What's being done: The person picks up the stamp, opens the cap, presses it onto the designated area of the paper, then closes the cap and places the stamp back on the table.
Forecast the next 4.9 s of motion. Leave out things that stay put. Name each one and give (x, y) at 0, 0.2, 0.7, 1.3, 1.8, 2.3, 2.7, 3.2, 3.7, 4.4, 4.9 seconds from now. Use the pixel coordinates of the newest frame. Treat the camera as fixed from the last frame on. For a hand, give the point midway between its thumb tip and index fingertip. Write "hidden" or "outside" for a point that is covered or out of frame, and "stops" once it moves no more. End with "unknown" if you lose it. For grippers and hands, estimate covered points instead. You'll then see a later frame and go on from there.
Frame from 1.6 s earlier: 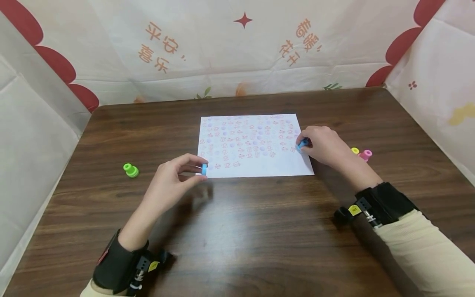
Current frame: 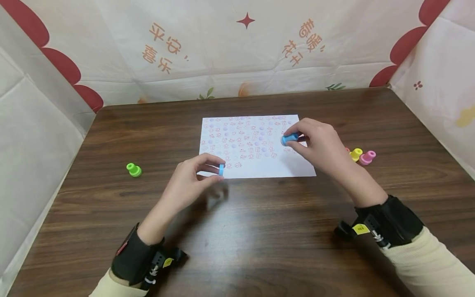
blue stamp: (289, 139) (283, 143) (266, 155) (247, 166) (244, 171) (245, 171) (245, 171) (244, 171) (228, 163) (191, 142) (146, 125)
blue stamp cap: (221, 170) (225, 171) (229, 173) (233, 172) (234, 172) (235, 173) (235, 173) (234, 173) (219, 167) (186, 148) (146, 133)
left hand: (231, 171) (235, 172) (239, 173) (244, 172) (245, 172) (246, 172) (247, 173) (245, 173) (230, 167) (197, 146) (155, 130)
right hand: (294, 143) (287, 146) (270, 158) (252, 170) (250, 173) (248, 174) (248, 175) (248, 174) (260, 168) (287, 157) (308, 151)

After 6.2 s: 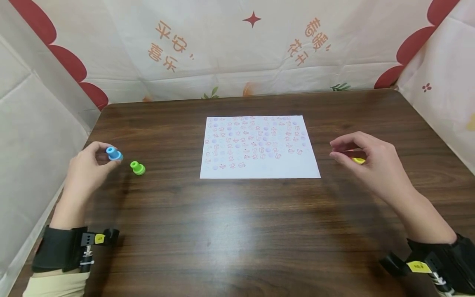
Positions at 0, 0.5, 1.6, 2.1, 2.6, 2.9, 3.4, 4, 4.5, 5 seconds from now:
blue stamp: (114, 153) (121, 164) (124, 170) stops
blue stamp cap: (117, 158) (125, 169) (129, 174) stops
red stamp: (350, 156) (350, 156) (350, 156) (350, 156) (350, 156) (350, 155) (349, 157) (344, 151) (333, 147) (313, 150)
red stamp cap: (345, 160) (345, 160) (345, 160) (345, 160) (345, 160) (345, 159) (344, 160) (337, 154) (323, 149) (303, 150)
left hand: (123, 154) (131, 166) (136, 173) (135, 174) (132, 173) (130, 171) (132, 166) (152, 159) (173, 157) (198, 160)
right hand: (339, 152) (343, 154) (349, 154) (357, 151) (359, 151) (357, 154) (355, 157) (349, 151) (338, 149) (320, 153)

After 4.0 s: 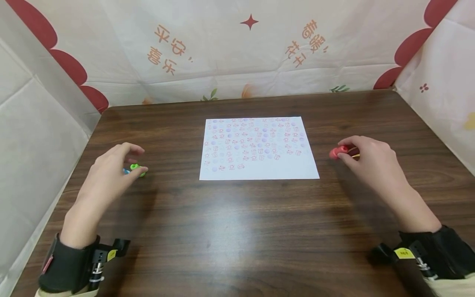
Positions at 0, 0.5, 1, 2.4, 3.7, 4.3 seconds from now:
red stamp: (341, 151) (329, 148) (310, 151) (257, 174) (271, 159) (257, 158)
red stamp cap: (334, 154) (320, 150) (300, 151) (249, 174) (213, 167) (210, 165)
left hand: (151, 161) (172, 158) (197, 161) (259, 174) (225, 168) (222, 167)
right hand: (348, 151) (336, 150) (318, 154) (265, 176) (278, 161) (264, 160)

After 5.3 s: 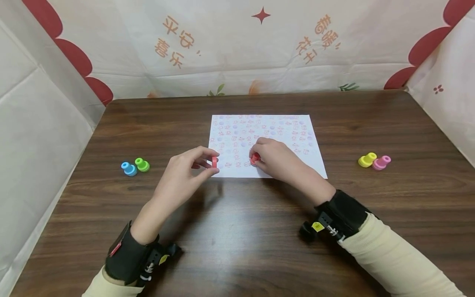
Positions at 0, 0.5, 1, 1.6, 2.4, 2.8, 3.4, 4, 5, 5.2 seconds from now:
red stamp cap: (215, 163) (216, 162) (220, 161) (222, 162) (222, 163) (224, 162) (229, 162) (231, 161) (236, 161) (237, 161)
left hand: (226, 163) (228, 164) (232, 163) (233, 163) (234, 165) (235, 164) (240, 163) (243, 162) (248, 162) (248, 162)
right hand: (261, 161) (262, 161) (262, 160) (262, 160) (263, 158) (262, 153) (260, 153) (258, 155) (251, 160) (250, 161)

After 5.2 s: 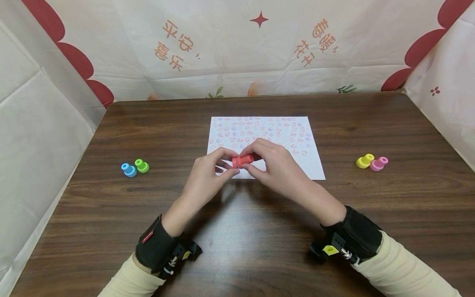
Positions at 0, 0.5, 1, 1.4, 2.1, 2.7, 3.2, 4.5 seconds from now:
red stamp: (246, 160) (245, 160) (245, 161) (245, 161) (239, 158) (217, 147) (178, 124) (102, 135)
red stamp cap: (235, 163) (235, 163) (236, 163) (236, 164) (230, 161) (212, 151) (179, 131) (107, 139)
left hand: (246, 164) (246, 164) (248, 164) (249, 164) (243, 162) (223, 151) (189, 129) (112, 137)
right hand: (248, 162) (248, 162) (248, 163) (249, 163) (256, 159) (276, 150) (307, 140) (352, 134)

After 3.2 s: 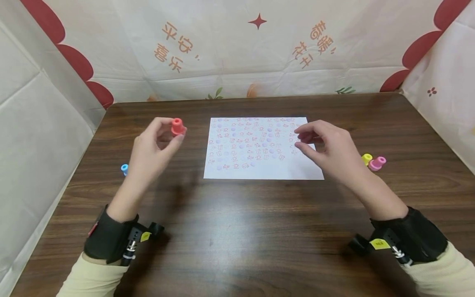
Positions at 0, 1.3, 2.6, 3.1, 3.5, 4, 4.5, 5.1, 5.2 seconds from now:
red stamp: (177, 125) (101, 135) (112, 165) stops
red stamp cap: (178, 131) (106, 139) (116, 168) stops
yellow stamp: (367, 158) (367, 158) (367, 158) (367, 158) (367, 158) (367, 158) (362, 161) (359, 154) (357, 152)
left hand: (188, 129) (111, 138) (123, 171) (124, 171) (123, 170) (117, 164) (115, 153) (124, 143) (127, 142)
right hand: (305, 141) (350, 134) (366, 147) (372, 150) (376, 152) (374, 155) (369, 161) (367, 155) (364, 154)

